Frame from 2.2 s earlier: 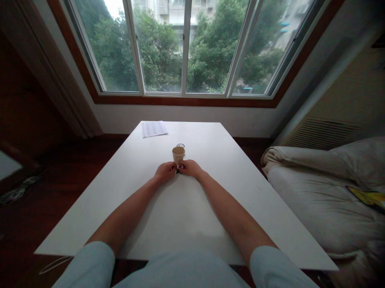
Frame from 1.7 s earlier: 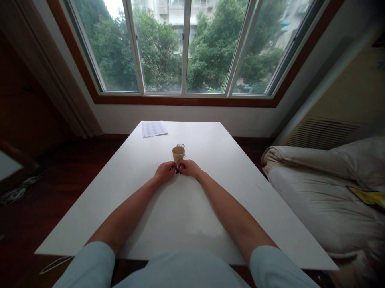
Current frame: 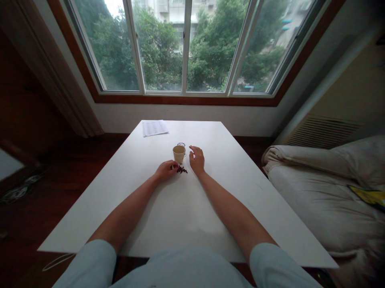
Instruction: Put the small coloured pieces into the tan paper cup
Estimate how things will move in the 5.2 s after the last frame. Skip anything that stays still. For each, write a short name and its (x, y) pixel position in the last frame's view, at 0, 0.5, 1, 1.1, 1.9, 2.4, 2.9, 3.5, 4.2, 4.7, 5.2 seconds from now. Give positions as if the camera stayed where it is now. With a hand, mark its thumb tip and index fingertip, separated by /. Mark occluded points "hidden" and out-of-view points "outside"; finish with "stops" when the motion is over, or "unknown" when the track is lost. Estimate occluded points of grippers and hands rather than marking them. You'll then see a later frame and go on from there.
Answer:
small dark red piece: hidden hidden hidden hidden (176, 167) (176, 164) (174, 158) (174, 156) (173, 155) hidden hidden
left hand: (176, 168)/(179, 168) (180, 171)/(182, 172) (178, 169)/(179, 170) (177, 170)/(178, 170) (176, 168)/(177, 168) (176, 167)/(177, 166) (174, 159)/(175, 158) (173, 157)/(173, 156) (171, 158)/(174, 156) (175, 160)/(180, 152) (173, 160)/(177, 153)
right hand: (192, 152)/(189, 147) (184, 155)/(181, 148) (192, 152)/(190, 148) (194, 151)/(192, 148) (193, 152)/(191, 151) (193, 152)/(191, 152) (193, 152)/(190, 151) (191, 153)/(189, 153) stops

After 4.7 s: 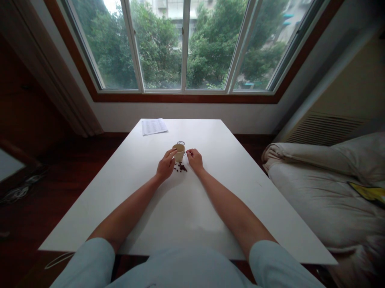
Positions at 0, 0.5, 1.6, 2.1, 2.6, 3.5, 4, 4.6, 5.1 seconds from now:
left hand: (175, 159)/(179, 151) (172, 159)/(176, 152) (174, 169)/(175, 168) (173, 168)/(174, 167) (164, 162)/(165, 162) (164, 161)/(165, 161) (169, 164)/(175, 155) (164, 162)/(166, 161) (164, 161)/(164, 161)
right hand: (189, 152)/(187, 153) (188, 153)/(187, 154) (185, 156)/(184, 159) (179, 161)/(178, 163) (178, 163)/(176, 162) (177, 165)/(174, 160) (178, 165)/(177, 164) stops

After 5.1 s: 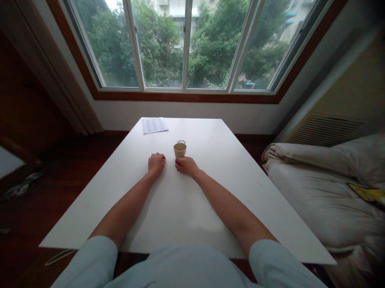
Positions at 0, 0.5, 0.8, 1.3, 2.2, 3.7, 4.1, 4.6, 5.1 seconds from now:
left hand: (164, 159)/(165, 160) (164, 159)/(165, 160) (164, 159)/(165, 160) (164, 159)/(165, 160) (164, 159)/(165, 159) (170, 156)/(172, 157) (170, 155)/(171, 154) (174, 149)/(175, 145) (172, 150)/(173, 149)
right hand: (177, 165)/(177, 165) (178, 167)/(178, 165) (177, 166)/(176, 165) (177, 164)/(175, 162) (178, 161)/(177, 161) (185, 153)/(182, 148) (190, 151)/(187, 149) (193, 150)/(190, 149) (195, 151)/(192, 152)

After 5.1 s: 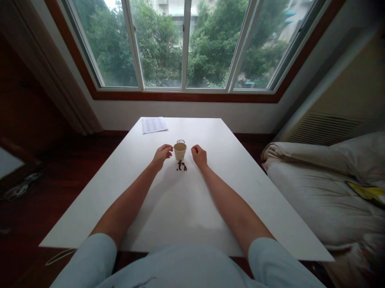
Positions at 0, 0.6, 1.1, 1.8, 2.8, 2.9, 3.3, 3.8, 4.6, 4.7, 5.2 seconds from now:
small dark red piece: (186, 169) (186, 168) (186, 166) (188, 160) hidden hidden hidden hidden hidden hidden hidden
small dark red piece: hidden hidden hidden (176, 165) (176, 164) (176, 164) (173, 159) (174, 150) hidden hidden hidden
left hand: (172, 149)/(173, 149) (176, 165)/(177, 166) (176, 169)/(178, 169) (175, 167)/(177, 167) (176, 167)/(177, 167) (176, 167)/(177, 167) (174, 159)/(174, 159) (174, 152)/(174, 149) (177, 151)/(178, 145) (177, 152)/(178, 146) (173, 158)/(176, 157)
right hand: (195, 150)/(192, 151) (189, 169)/(192, 167) (187, 167)/(187, 166) (190, 160)/(189, 158) (186, 147)/(186, 145) (187, 147)/(186, 144) (195, 151)/(194, 150) (191, 153)/(191, 152) (190, 154)/(190, 154) (190, 154)/(190, 154) (187, 162)/(185, 162)

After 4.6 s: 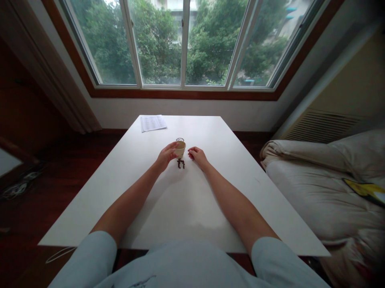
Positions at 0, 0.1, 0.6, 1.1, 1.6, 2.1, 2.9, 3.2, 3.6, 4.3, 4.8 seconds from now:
small dark red piece: hidden hidden hidden hidden (184, 160) (186, 158) (189, 150) (186, 148) hidden hidden hidden
left hand: (176, 149)/(178, 143) (176, 150)/(178, 144) (173, 156)/(175, 155) (180, 169)/(179, 168) (179, 168)/(182, 168) (179, 168)/(181, 169) (175, 162)/(177, 161) (173, 159)/(176, 157) (171, 160)/(174, 158) (175, 165)/(177, 165) (174, 169)/(177, 169)
right hand: (190, 152)/(189, 152) (190, 152)/(189, 152) (186, 160)/(185, 160) (186, 159)/(185, 159) (186, 160)/(185, 160) (189, 159)/(186, 159) (191, 151)/(190, 148) (192, 149)/(189, 147) (194, 146)/(189, 145) (192, 146)/(188, 143) (196, 147)/(194, 146)

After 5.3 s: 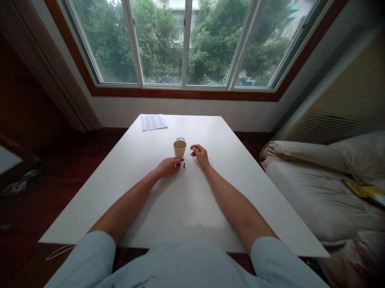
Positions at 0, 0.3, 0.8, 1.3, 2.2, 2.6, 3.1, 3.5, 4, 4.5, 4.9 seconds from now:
small dark red piece: (180, 162) (180, 158) (175, 145) hidden hidden hidden hidden hidden hidden hidden hidden
small dark red piece: hidden hidden (184, 167) (184, 167) (183, 166) (184, 162) (184, 161) (185, 159) (187, 157) (192, 149) (192, 149)
left hand: (178, 168)/(180, 168) (180, 159)/(178, 159) (175, 145)/(174, 145) (175, 145)/(177, 142) (178, 163)/(176, 165) (178, 165)/(177, 164) (181, 166)/(178, 164) (182, 164)/(178, 163) (181, 164)/(178, 163) (181, 164)/(182, 164) (181, 167)/(185, 164)
right hand: (194, 148)/(192, 148) (194, 148)/(192, 148) (192, 149)/(190, 149) (192, 149)/(190, 149) (185, 167)/(188, 166) (186, 162)/(187, 162) (185, 161)/(185, 160) (187, 159)/(187, 159) (189, 156)/(188, 155) (194, 151)/(191, 149) (194, 151)/(191, 149)

